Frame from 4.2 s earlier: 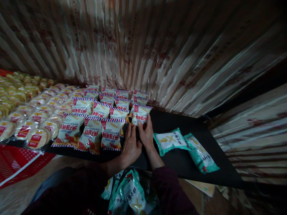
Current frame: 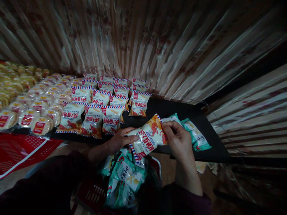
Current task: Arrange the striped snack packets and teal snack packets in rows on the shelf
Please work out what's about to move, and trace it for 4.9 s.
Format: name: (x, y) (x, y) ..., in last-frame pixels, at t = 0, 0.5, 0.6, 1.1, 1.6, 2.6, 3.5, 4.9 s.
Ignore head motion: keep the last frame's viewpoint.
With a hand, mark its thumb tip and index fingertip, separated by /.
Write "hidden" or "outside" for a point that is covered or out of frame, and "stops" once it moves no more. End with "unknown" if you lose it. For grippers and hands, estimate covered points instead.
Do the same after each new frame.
striped white and orange snack packet: (147, 138) (153, 130) (153, 128) (149, 139) (151, 124) (152, 118) (137, 116) (141, 117)
left hand: (139, 137)/(140, 132) (140, 119)/(141, 117) (141, 118)/(142, 116) (150, 126)/(149, 121) (151, 124)/(149, 120) (144, 129)/(148, 117) (140, 117)/(137, 109) (137, 119)/(138, 108)
right hand: (162, 123)/(163, 128) (170, 127)/(170, 132) (173, 126)/(171, 129) (154, 137)/(149, 133) (158, 122)/(153, 127) (158, 119)/(155, 121) (147, 125)/(147, 114) (147, 126)/(148, 113)

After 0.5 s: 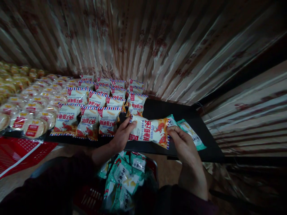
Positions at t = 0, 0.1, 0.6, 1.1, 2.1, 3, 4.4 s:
striped white and orange snack packet: (149, 131) (149, 129) (145, 140) (147, 125) (148, 119) (133, 118) (137, 119)
left hand: (137, 121)/(138, 118) (137, 119)/(138, 117) (146, 128)/(146, 122) (147, 126)/(145, 121) (140, 131)/(144, 118) (136, 119)/(134, 110) (133, 120)/(134, 109)
right hand: (166, 128)/(166, 133) (169, 128)/(167, 130) (150, 138)/(146, 134) (153, 123)/(149, 128) (154, 120)/(151, 122) (143, 126)/(143, 116) (143, 127)/(144, 114)

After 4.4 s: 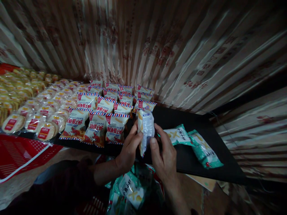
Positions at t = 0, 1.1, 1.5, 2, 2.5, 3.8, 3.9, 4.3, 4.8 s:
striped white and orange snack packet: (146, 130) (148, 124) (146, 123) (145, 124) (145, 124) (143, 125) stops
left hand: (142, 131)/(143, 119) (143, 142)/(144, 126) (141, 142)/(142, 126) (140, 147)/(141, 127) (142, 139)/(144, 122) (142, 138)/(141, 121) stops
right hand: (152, 139)/(153, 125) (147, 129)/(149, 120) (148, 128)/(151, 119) (153, 126)/(155, 119) (159, 113)/(153, 109) (158, 101)/(145, 103) (159, 100)/(146, 101) (159, 96)/(148, 96) (162, 97)/(151, 97)

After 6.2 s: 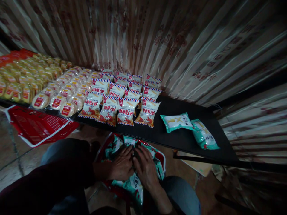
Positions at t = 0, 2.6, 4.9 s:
right hand: (135, 158)/(134, 149) (144, 156)/(148, 148) unknown

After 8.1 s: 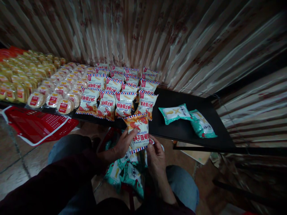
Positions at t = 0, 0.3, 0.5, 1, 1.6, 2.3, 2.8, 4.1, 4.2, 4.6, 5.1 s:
striped white and orange snack packet: (138, 133) (145, 135) (144, 141) (147, 153) (147, 153) (151, 127) (155, 127) (150, 128) (147, 126) (141, 124) (141, 123)
left hand: (137, 129)/(139, 126) (136, 130)/(138, 122) (138, 131)/(141, 126) (141, 152)/(141, 147) (147, 159)/(147, 155) (148, 133)/(150, 128) (148, 127)/(152, 123) (150, 134)/(148, 123) (148, 130)/(147, 121) (137, 118)/(141, 115) (137, 115)/(141, 114)
right hand: (149, 143)/(149, 136) (160, 141)/(158, 138) (162, 141)/(159, 139) (159, 139)/(156, 140) (147, 133)/(144, 134) (157, 131)/(168, 120) (161, 130)/(162, 123) (155, 138)/(154, 125) (150, 139)/(150, 126) (147, 137)/(146, 131) (150, 135)/(147, 130)

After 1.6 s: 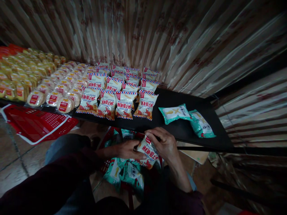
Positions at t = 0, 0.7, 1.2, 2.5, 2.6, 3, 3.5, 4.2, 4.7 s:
striped white and orange snack packet: (148, 152) (151, 127) (156, 127) (150, 127) (147, 125) (141, 123) (141, 122) (150, 127) (156, 122)
left hand: (147, 158)/(147, 154) (149, 132)/(150, 127) (149, 127)/(152, 123) (151, 133)/(149, 123) (148, 130)/(147, 121) (137, 117)/(141, 115) (137, 115)/(141, 113) (142, 121)/(146, 112) (147, 128)/(147, 113)
right hand: (147, 133)/(144, 134) (157, 130)/(168, 120) (161, 129)/(162, 122) (155, 138)/(155, 125) (150, 138)/(150, 126) (147, 136)/(147, 131) (150, 135)/(148, 129) (147, 141)/(158, 126) (152, 136)/(156, 126)

